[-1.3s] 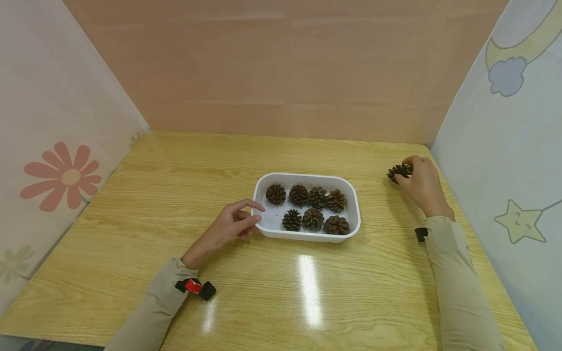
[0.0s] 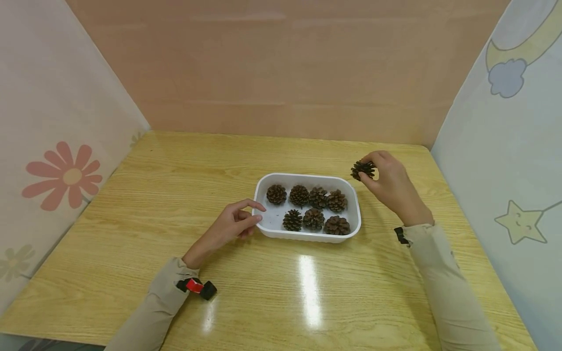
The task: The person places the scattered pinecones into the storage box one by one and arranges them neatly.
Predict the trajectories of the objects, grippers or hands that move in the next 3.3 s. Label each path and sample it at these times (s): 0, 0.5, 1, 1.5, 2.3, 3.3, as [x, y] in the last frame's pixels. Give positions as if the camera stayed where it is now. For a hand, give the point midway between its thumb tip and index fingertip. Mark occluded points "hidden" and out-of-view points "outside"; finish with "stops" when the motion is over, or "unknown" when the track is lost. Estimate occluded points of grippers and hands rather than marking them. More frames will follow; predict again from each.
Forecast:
brown pinecone: [364, 171] [347, 175] [333, 182] [311, 199] [275, 206] [270, 218]
right hand: [368, 168] [352, 174] [335, 182] [308, 200] [275, 208] [271, 217]

